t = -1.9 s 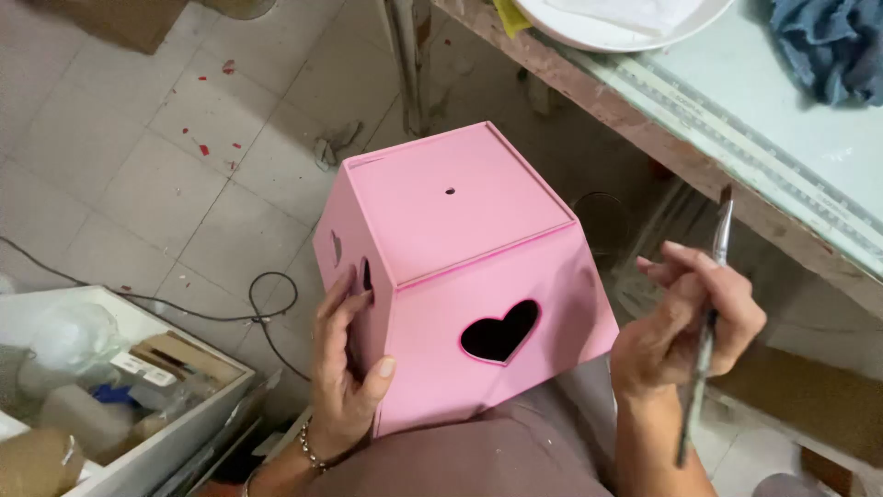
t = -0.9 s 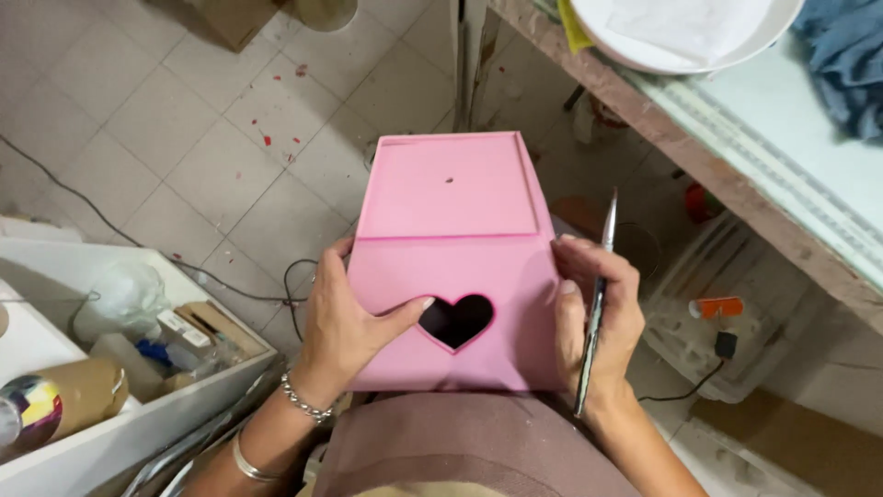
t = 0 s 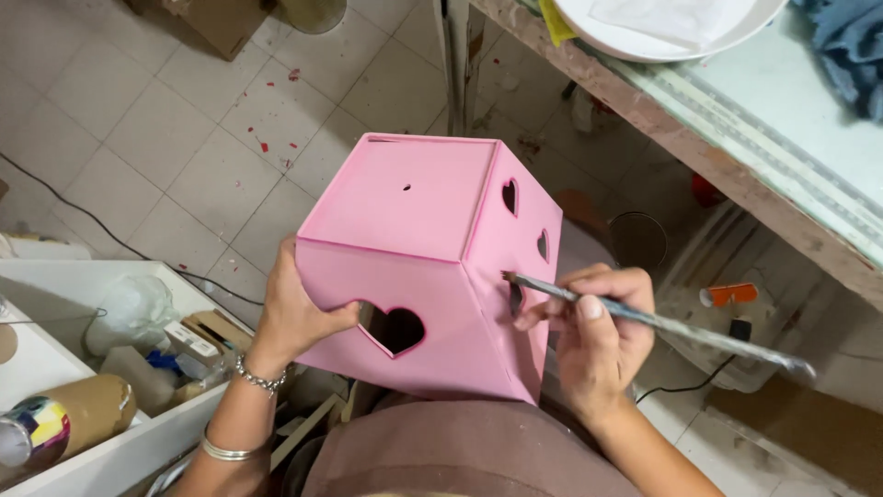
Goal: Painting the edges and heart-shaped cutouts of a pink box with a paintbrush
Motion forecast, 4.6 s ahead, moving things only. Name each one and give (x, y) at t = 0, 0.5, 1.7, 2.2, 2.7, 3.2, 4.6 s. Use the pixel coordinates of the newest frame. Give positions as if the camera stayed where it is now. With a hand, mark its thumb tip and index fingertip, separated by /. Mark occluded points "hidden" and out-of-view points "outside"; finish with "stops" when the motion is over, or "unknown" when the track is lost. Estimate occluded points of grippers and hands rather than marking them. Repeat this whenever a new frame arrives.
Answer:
long paintbrush: (655, 322) (637, 272) (624, 299) (630, 307) (608, 334) (564, 334) outside
right hand: (588, 300)/(583, 296) (556, 264)/(551, 261) (528, 268)/(523, 264) (534, 272)/(535, 270) (553, 295)/(558, 286) (508, 299)/(502, 315) outside

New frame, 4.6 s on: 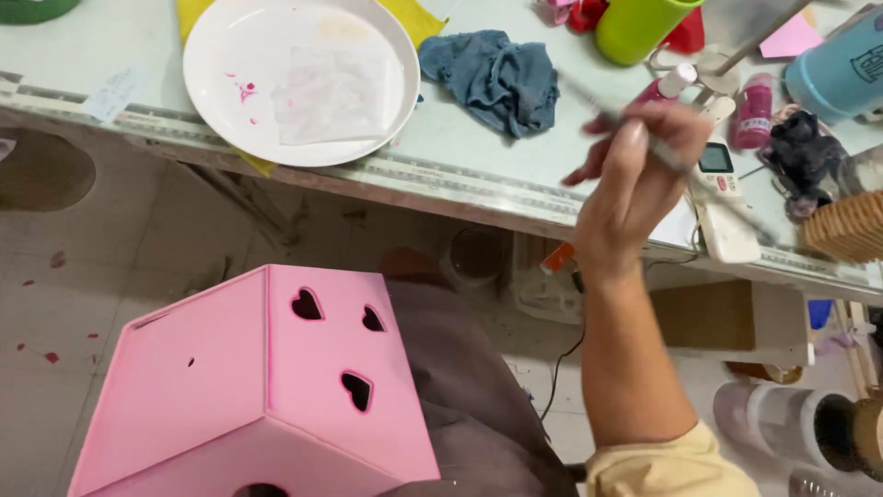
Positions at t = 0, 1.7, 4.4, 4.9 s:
pink box with heart cutouts: hidden (271, 402) hidden (240, 382)
long paintbrush: (662, 155) hidden (343, 28) (349, 27)

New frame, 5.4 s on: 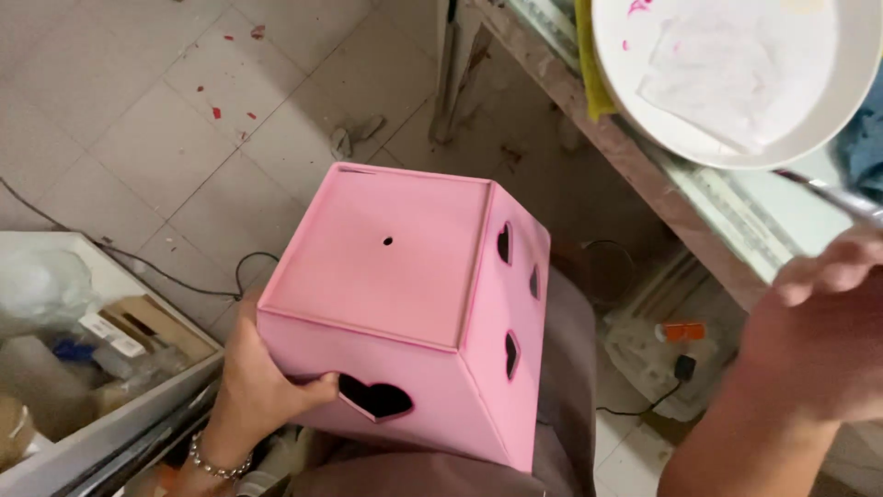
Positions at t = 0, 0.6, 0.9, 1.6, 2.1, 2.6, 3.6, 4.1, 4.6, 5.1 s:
long paintbrush: (786, 182) (687, 413) outside outside (868, 57) (871, 55) (594, 464) (587, 457) (598, 462) (596, 473)

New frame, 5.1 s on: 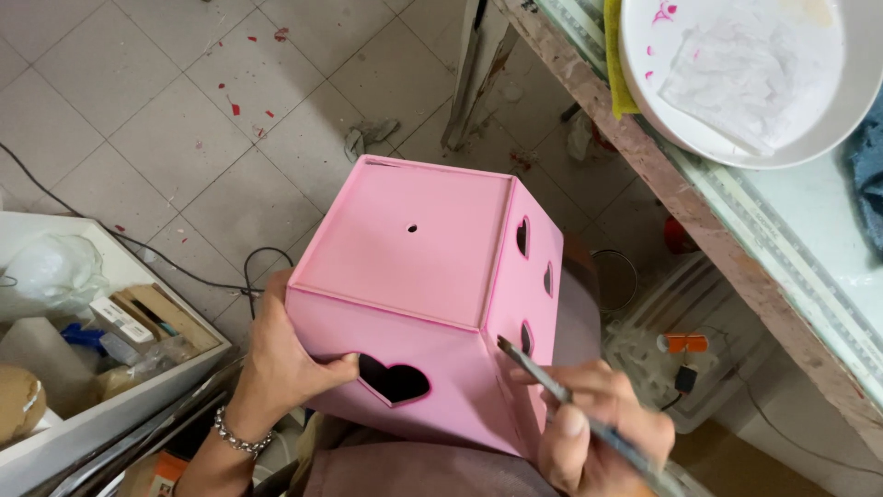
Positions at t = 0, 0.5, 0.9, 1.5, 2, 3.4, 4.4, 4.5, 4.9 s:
pink box with heart cutouts: (428, 304) (430, 302) (430, 302) (429, 302) (424, 308) (463, 308) (457, 293) stops
long paintbrush: (607, 435) (559, 439) (556, 439) (558, 440) (667, 486) (701, 435) (614, 370) stops
left hand: (350, 353)/(307, 275) (359, 355)/(308, 275) (358, 355)/(308, 277) (358, 356)/(309, 276) (335, 342)/(331, 280) (471, 414)/(456, 365) (462, 411)/(460, 358) stops
right hand: (565, 405)/(550, 417) (527, 418)/(536, 416) (523, 415)/(539, 411) (526, 415)/(537, 418) outside/(687, 492) (635, 409)/(632, 400) (546, 351)/(539, 349) stops

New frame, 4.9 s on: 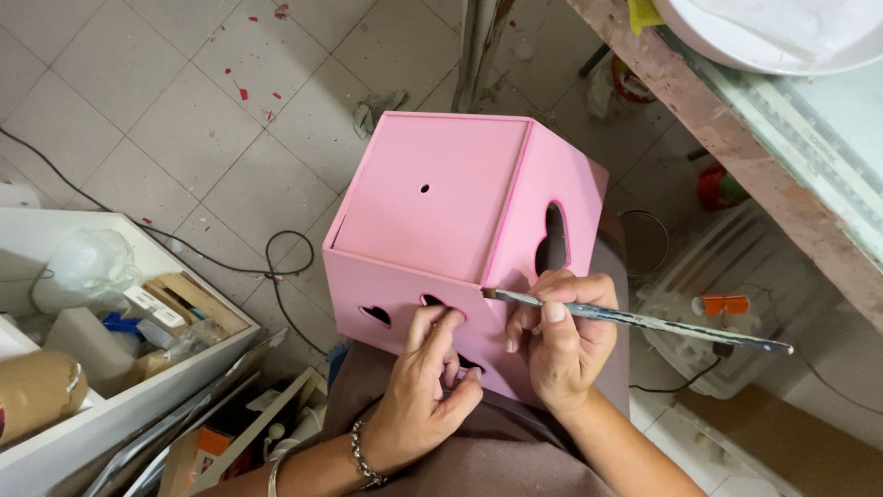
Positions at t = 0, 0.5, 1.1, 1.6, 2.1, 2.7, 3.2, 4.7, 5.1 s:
pink box with heart cutouts: (464, 251) (464, 252) (439, 246) (444, 251) (456, 246) (471, 273) stops
long paintbrush: (637, 320) (603, 348) (541, 300) (553, 283) (610, 279) (728, 382) (645, 390) (597, 384) (602, 383)
left hand: (472, 375)/(471, 320) (479, 377)/(470, 315) (468, 377)/(473, 345) (330, 226)/(337, 214) (363, 261)/(386, 231) (396, 344)/(378, 278) stops
right hand: (555, 301)/(549, 301) (568, 315)/(572, 304) (469, 296)/(549, 255) (479, 289)/(563, 243) (512, 289)/(629, 222) (706, 343)/(719, 307) (603, 335)/(617, 336) (558, 323)/(574, 324) (567, 320)/(585, 326)

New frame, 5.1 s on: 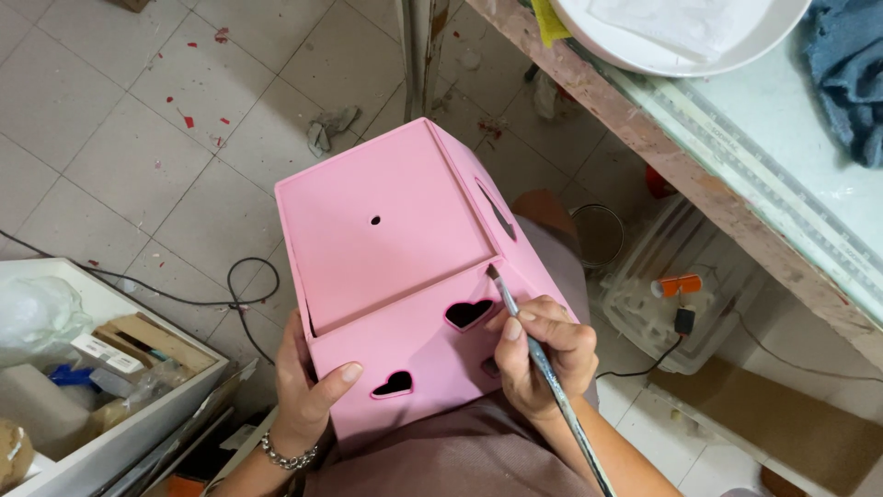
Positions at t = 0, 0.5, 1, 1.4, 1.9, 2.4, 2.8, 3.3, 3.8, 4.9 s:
long paintbrush: (550, 380) (559, 378) (532, 385) (559, 377) (520, 392) (563, 375) (746, 366) outside outside (678, 345)
left hand: (353, 364)/(331, 307) (353, 364)/(331, 305) (352, 365)/(331, 308) (354, 363)/(332, 304) (353, 365)/(332, 306) (353, 363)/(332, 305) (351, 365)/(315, 295) (347, 368)/(320, 295) (350, 363)/(322, 286) (354, 361)/(329, 301)
right hand: (513, 323)/(530, 327) (521, 321)/(537, 323) (491, 337)/(504, 331) (519, 319)/(535, 324) (476, 341)/(494, 337) (524, 316)/(541, 319) (672, 285)/(687, 281) outside outside (621, 311)/(641, 306)

